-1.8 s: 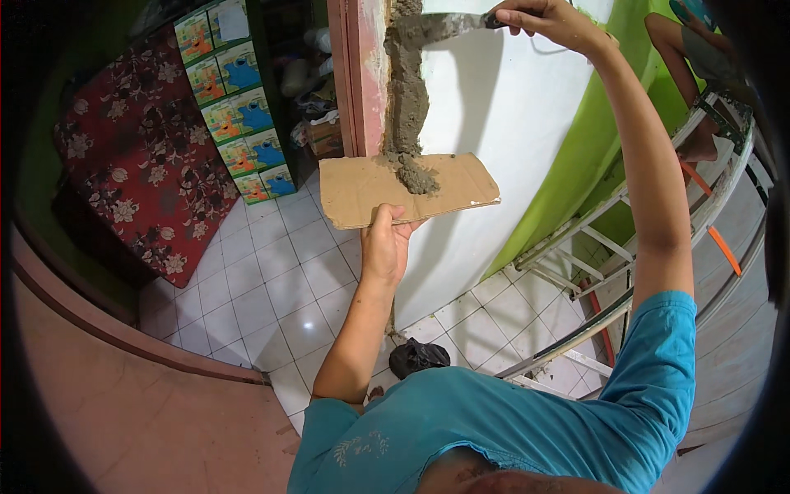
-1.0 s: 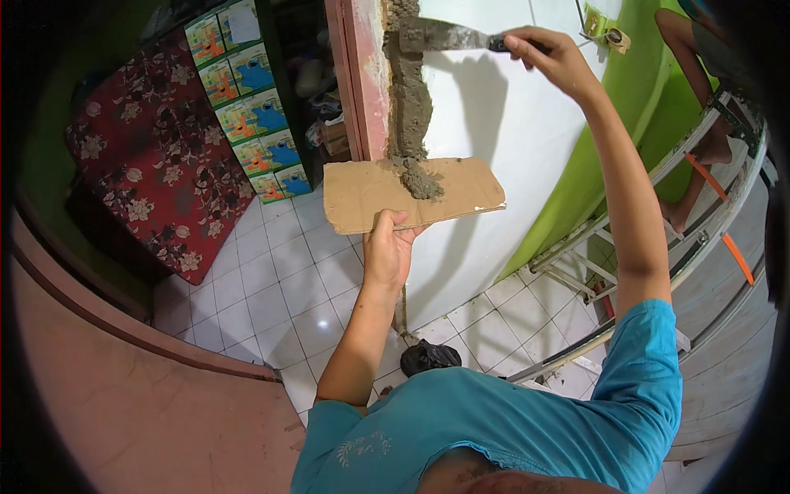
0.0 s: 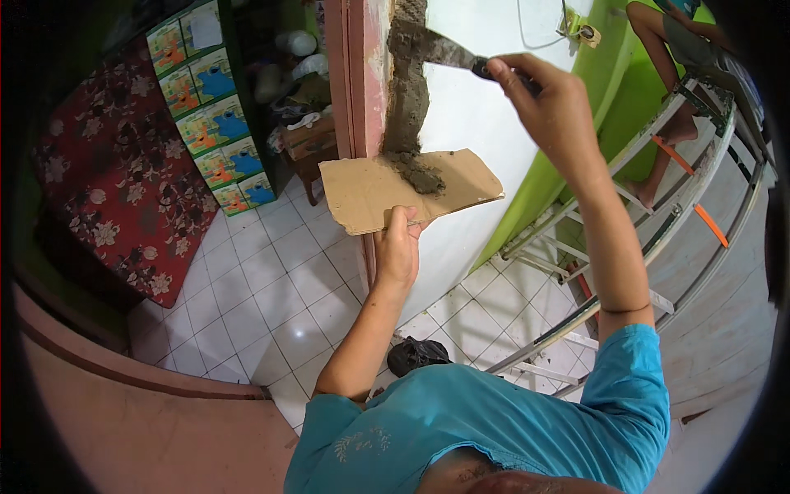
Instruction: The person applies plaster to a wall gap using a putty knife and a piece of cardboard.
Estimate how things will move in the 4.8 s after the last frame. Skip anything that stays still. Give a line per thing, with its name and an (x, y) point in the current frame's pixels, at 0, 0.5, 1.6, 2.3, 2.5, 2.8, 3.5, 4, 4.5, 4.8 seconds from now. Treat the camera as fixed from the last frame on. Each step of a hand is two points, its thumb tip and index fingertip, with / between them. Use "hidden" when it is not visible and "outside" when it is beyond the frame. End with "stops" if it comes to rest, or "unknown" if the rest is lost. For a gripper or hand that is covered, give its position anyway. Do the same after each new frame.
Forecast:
putty knife with black handle: (459, 58) (457, 81) (452, 33) (461, 16) (464, 28) (457, 65) (482, 56) (450, 94) (450, 126) (453, 131)
left hand: (405, 208)/(407, 190) (419, 208)/(425, 198) (396, 211)/(392, 182) (394, 210)/(386, 181) (394, 208)/(389, 179) (396, 208)/(391, 180) (398, 207)/(394, 180) (397, 205)/(397, 187) (400, 205)/(404, 193) (400, 206)/(403, 192)
right hand: (494, 67)/(498, 67) (491, 94)/(497, 89) (486, 38)/(478, 36) (496, 29)/(487, 27) (495, 39)/(487, 37) (491, 61)/(484, 60) (516, 81)/(503, 78) (478, 133)/(470, 110) (480, 162)/(472, 140) (485, 166)/(476, 148)

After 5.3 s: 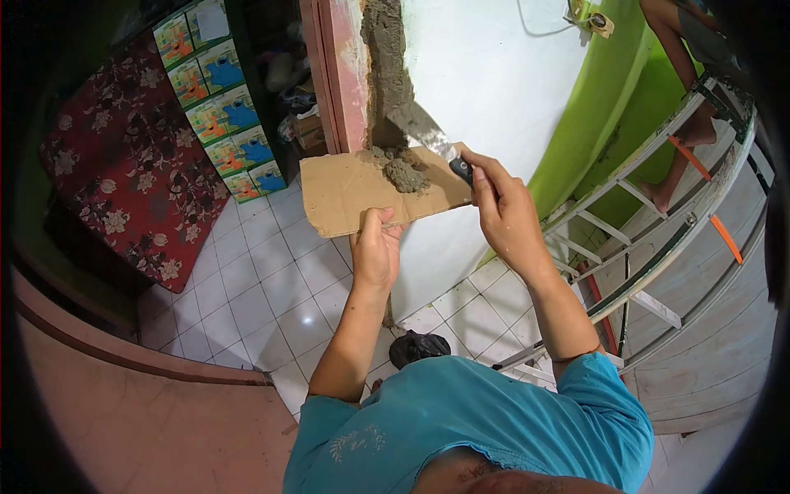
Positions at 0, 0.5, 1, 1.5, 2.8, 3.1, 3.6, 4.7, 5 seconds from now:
putty knife with black handle: (441, 146) (442, 81) (433, 25) (424, 29) (418, 95) (439, 48) (446, 24) (441, 26) (433, 75)
right hand: (475, 175)/(466, 160) (474, 125)/(471, 95) (477, 58)/(465, 36) (476, 64)/(455, 41) (466, 125)/(446, 99) (484, 80)/(466, 55) (493, 53)/(478, 25) (481, 39)/(471, 19) (472, 75)/(456, 59)

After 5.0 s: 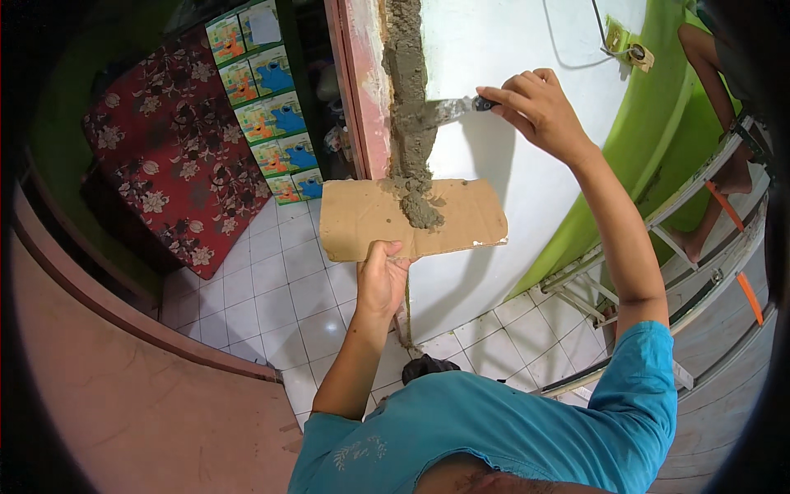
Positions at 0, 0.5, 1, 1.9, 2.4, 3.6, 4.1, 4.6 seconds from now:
putty knife with black handle: (459, 107) (462, 95) (465, 46) (468, 119) (467, 116) (447, 142) (436, 126) (435, 76)
right hand: (499, 110)/(483, 92) (503, 95)/(488, 75) (509, 56)/(496, 34) (506, 132)/(496, 110) (502, 126)/(490, 105) (498, 162)/(478, 135) (486, 143)/(486, 130) (487, 88)/(504, 89)

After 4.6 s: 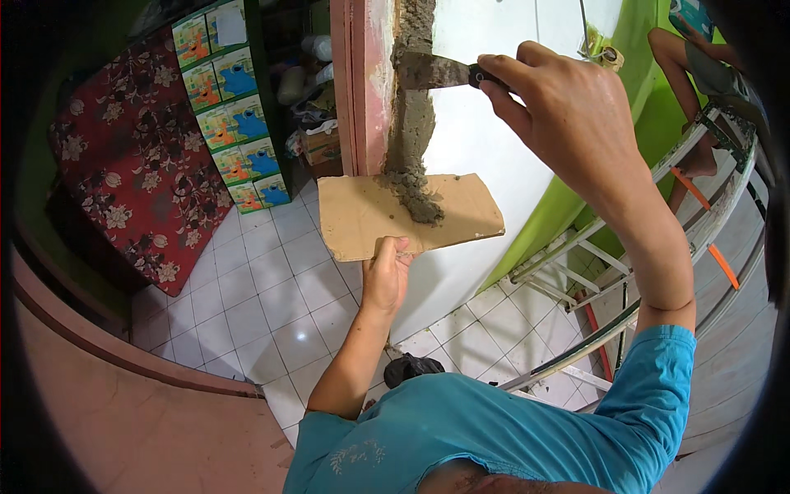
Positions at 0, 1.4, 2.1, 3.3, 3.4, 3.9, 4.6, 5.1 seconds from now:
putty knife with black handle: (456, 73) (472, 111) (485, 195) (454, 217) (456, 213) (479, 136) (485, 40) (483, 12)
right hand: (505, 87)/(520, 89) (509, 144)/(510, 125) (528, 209)/(521, 194) (484, 236)/(482, 223) (486, 235)/(485, 221) (514, 172)/(512, 157) (528, 47)/(523, 65) (525, 3)/(532, 23)

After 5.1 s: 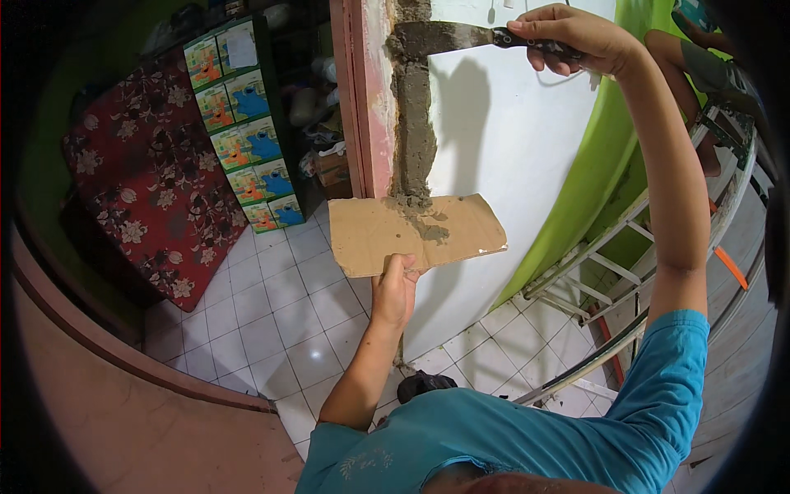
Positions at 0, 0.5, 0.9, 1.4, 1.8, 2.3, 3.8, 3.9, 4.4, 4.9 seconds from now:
putty knife with black handle: (475, 36) (472, 27) (473, 21) (473, 12) (465, 51) (467, 184) (419, 236) (418, 232) (427, 223) (475, 134)
right hand: (514, 23)/(522, 43) (514, 13)/(524, 33) (516, 7)/(524, 27) outside/(524, 19) (504, 38)/(510, 59) (512, 192)/(507, 185) (452, 283)/(445, 247) (446, 275)/(440, 241) (457, 265)/(450, 233) (506, 167)/(500, 144)

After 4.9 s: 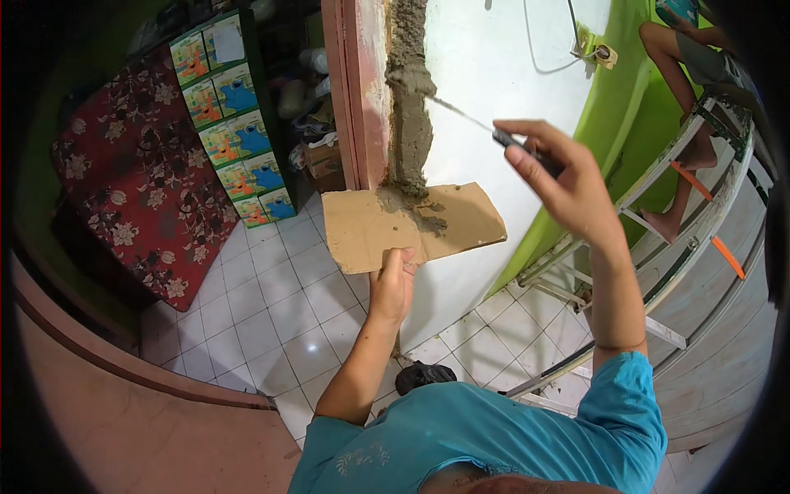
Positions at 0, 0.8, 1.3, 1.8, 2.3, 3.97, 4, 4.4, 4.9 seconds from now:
putty knife with black handle: (476, 122) (463, 47) (463, 39) (465, 34) (464, 33) (469, 22) (469, 21) (491, 39) (474, 38)
left hand: (406, 248)/(401, 232) (400, 248)/(394, 219) stops
right hand: (509, 156)/(501, 132) (500, 50)/(489, 62) (498, 40)/(492, 54) (501, 35)/(500, 52) (497, 33)/(495, 48) (506, 22)/(503, 37) (507, 23)/(503, 38) (532, 43)/(520, 53) (509, 36)/(497, 40)

